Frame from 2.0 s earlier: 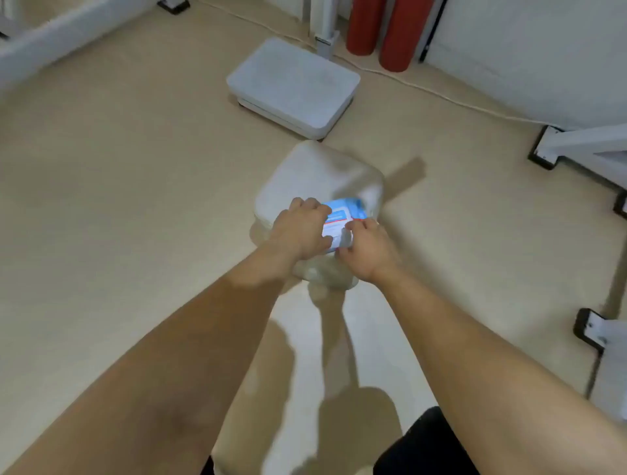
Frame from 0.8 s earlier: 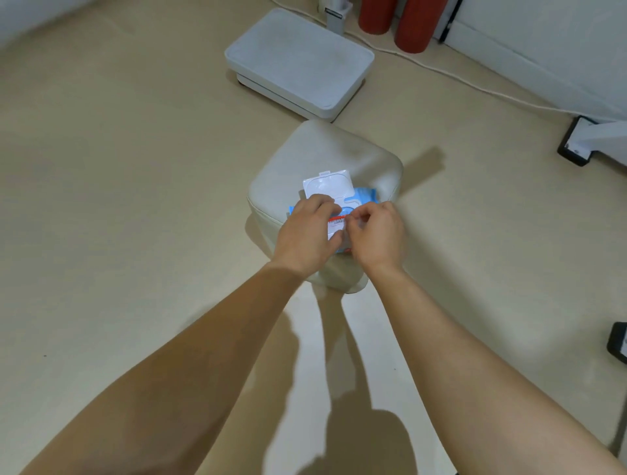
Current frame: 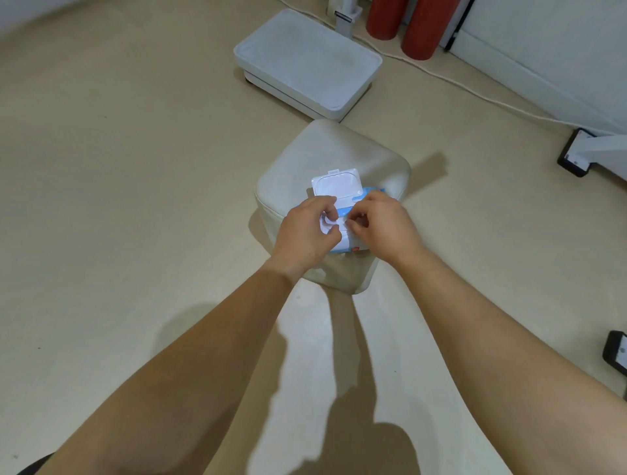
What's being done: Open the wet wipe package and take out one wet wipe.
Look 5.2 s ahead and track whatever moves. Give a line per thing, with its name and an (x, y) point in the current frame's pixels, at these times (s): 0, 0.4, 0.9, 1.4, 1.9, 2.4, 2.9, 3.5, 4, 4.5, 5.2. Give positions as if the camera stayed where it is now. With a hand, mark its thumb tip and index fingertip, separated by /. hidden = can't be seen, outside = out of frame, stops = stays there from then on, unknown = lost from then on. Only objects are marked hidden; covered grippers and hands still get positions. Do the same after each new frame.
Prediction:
blue and white wet wipe package: (342, 217) (339, 214) (342, 219) (355, 218) (356, 214) (346, 219) (342, 222) (335, 222) (332, 222) (334, 226) (329, 223)
white wet wipe: hidden hidden hidden hidden hidden hidden (343, 207) (341, 190) (328, 189) (317, 206) (293, 146)
left hand: (332, 230)/(334, 221) (332, 229)/(332, 223) (339, 225)/(337, 219) (338, 210)/(340, 209) (326, 229)/(326, 218) (334, 197)/(327, 200) (337, 192)/(339, 198) (336, 164)/(338, 166) (319, 159)/(326, 177) (320, 182)/(322, 183) (273, 86)/(282, 74)
right hand: (352, 221)/(349, 221) (356, 229)/(350, 211) (358, 209)/(359, 217) (372, 223)/(357, 215) (362, 221)/(355, 212) (353, 221)/(354, 216) (352, 219)/(352, 214) (349, 220)/(350, 217) (347, 203)/(343, 201) (353, 206)/(352, 213) (357, 206)/(354, 211)

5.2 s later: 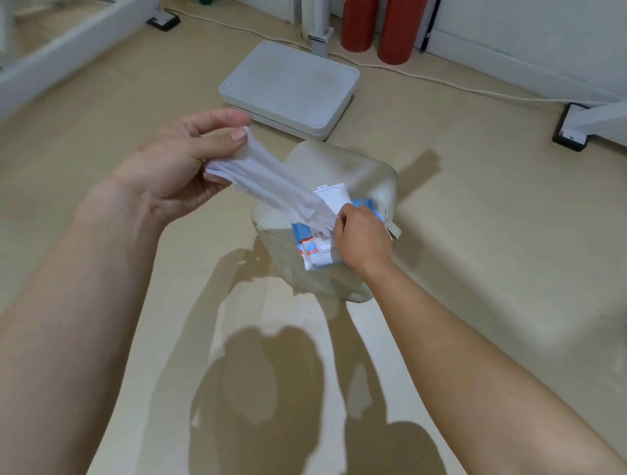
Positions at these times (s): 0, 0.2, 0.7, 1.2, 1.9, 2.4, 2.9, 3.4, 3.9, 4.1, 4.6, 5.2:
blue and white wet wipe package: (323, 239) (326, 238) (328, 238) (339, 233) (328, 234) (325, 240) (325, 240) (326, 244) (328, 245) (330, 243) (330, 242) (336, 239)
white wet wipe: (269, 181) (259, 153) (275, 253) (288, 258) (306, 266) (305, 272) (303, 270) (304, 272) (306, 275) (306, 275) (305, 276) hidden
left hand: (243, 133)/(248, 122) (219, 110)/(231, 94) (310, 210)/(301, 213) (338, 237)/(335, 229) (317, 229)/(316, 240) (321, 230)/(324, 237) (316, 232)/(318, 241) (318, 231)/(321, 241) (321, 231)/(325, 242) (320, 230)/(322, 242) (323, 238)/(324, 246) (327, 241)/(330, 247)
right hand: (347, 220)/(345, 224) (348, 222)/(346, 225) (360, 230)/(358, 227) (356, 231)/(348, 219) (342, 238)/(330, 233) (331, 249)/(333, 248) (341, 230)/(333, 228) (335, 238)/(333, 251) (339, 241)/(338, 252) (347, 241)/(343, 233) (335, 235)/(338, 243) (345, 237)/(348, 242)

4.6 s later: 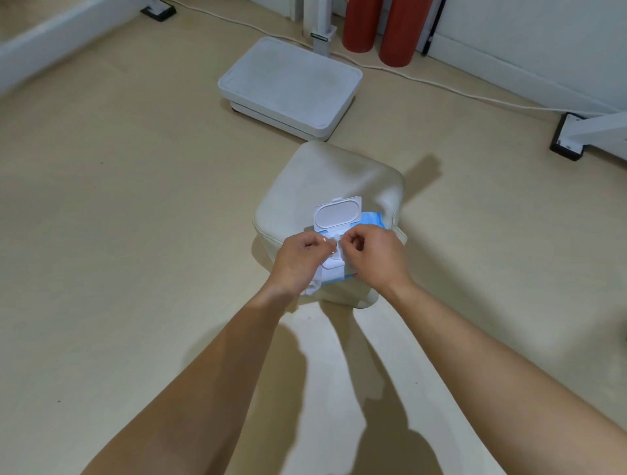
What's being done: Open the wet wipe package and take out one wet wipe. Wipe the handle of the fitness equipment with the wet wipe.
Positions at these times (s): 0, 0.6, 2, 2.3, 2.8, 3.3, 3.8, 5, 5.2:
white wet wipe: (312, 284) hidden (275, 270) (267, 220) hidden hidden hidden hidden hidden
left hand: (331, 244)/(332, 252) (335, 247)/(338, 253) (301, 223)/(312, 229) (287, 158)/(325, 148) unknown
right hand: (343, 240)/(346, 249) (353, 243)/(356, 248) (339, 245)/(364, 232) (345, 185)/(325, 189) unknown

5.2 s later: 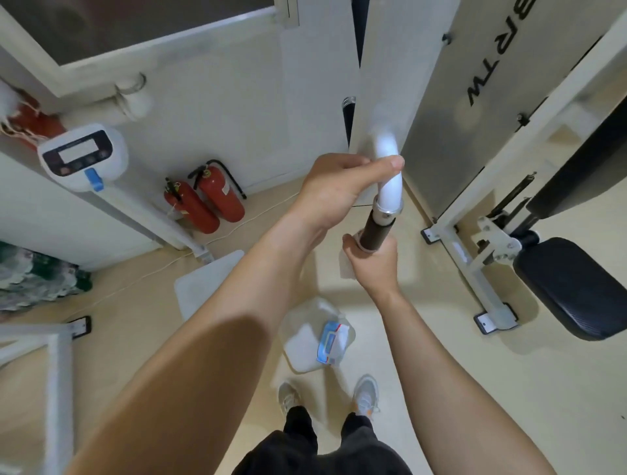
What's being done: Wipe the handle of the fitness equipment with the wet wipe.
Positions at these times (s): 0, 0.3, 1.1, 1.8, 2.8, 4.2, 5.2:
white wet wipe: (348, 262) (368, 250) (374, 250) (369, 245) (362, 262) (267, 211) (402, 32)
left hand: (405, 157)/(369, 192) (411, 159)/(380, 188) (417, 167)/(390, 197) (410, 159)/(383, 187) (417, 154)/(379, 190) (250, 201)/(251, 204) outside/(431, 0)
right hand: (347, 240)/(365, 253) (360, 223)/(378, 229) (372, 220)/(389, 228) (368, 213)/(387, 222) (360, 242)/(372, 257) (279, 210)/(277, 197) (328, 89)/(340, 64)

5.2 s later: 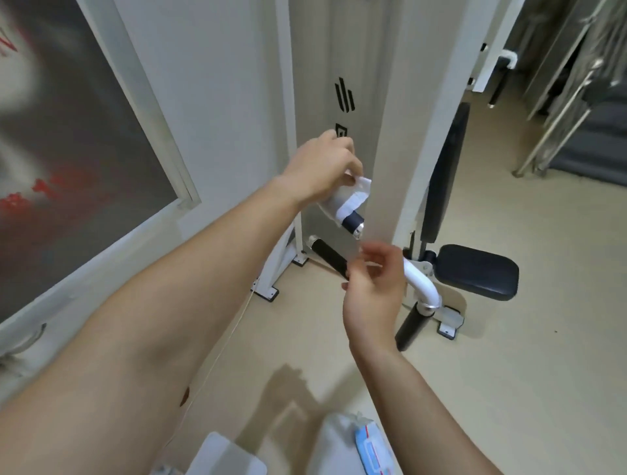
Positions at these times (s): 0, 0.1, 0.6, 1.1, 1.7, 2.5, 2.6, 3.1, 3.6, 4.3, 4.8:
white wet wipe: (347, 199) (345, 208) (342, 220) (363, 223) (356, 219) (341, 211) (340, 210) (343, 197) (342, 199) (350, 203) (347, 201)
left hand: (351, 178)/(355, 179) (359, 187)/(363, 187) (318, 223)/(338, 216) (343, 219)/(361, 216) (344, 236)/(359, 198) (316, 188)/(342, 196) (319, 184)/(339, 194) (327, 156)/(326, 173) (320, 150)/(328, 168) (327, 165)/(356, 183) (354, 179)/(365, 191)
right hand: (357, 261)/(362, 244) (368, 260)/(391, 236) (360, 230)/(410, 225) (372, 234)/(423, 222) (367, 229)/(418, 215) (381, 239)/(410, 214) (383, 238)/(412, 212) (383, 237)/(415, 208) (377, 230)/(413, 210) stops

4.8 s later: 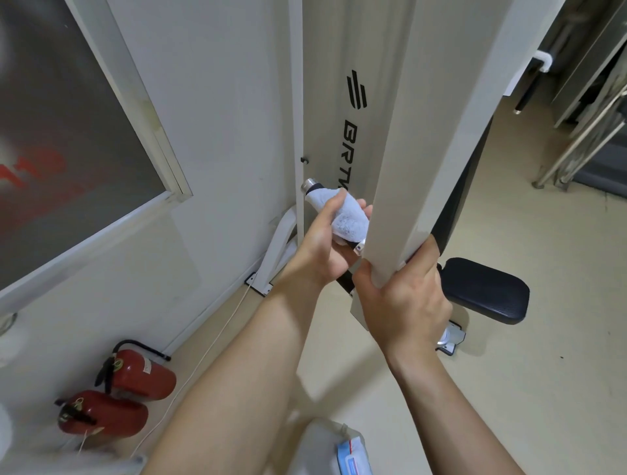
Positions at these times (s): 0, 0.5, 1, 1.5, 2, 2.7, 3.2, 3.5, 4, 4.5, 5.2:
white wet wipe: (343, 215) (326, 194) (335, 205) (323, 188) (331, 202) (326, 229) (332, 233) (318, 206) (324, 196) (361, 214) (363, 216)
left hand: (351, 193)/(364, 206) (335, 178)/(332, 188) (333, 176)/(333, 189) (319, 169)/(325, 178) (328, 183)/(326, 190) (314, 221)/(323, 219) (329, 224)/(330, 222) (318, 199)/(318, 204) (321, 202)/(322, 209) (355, 215)/(349, 225) (359, 245)/(365, 222)
right hand: (365, 258)/(418, 239) (370, 258)/(423, 236) (365, 258)/(418, 237) (364, 262)/(414, 244) (366, 267)/(420, 244) (369, 266)/(418, 242) (373, 261)/(423, 242) (371, 260)/(423, 241) (378, 259)/(429, 239) (378, 259)/(432, 242) (372, 264)/(423, 244)

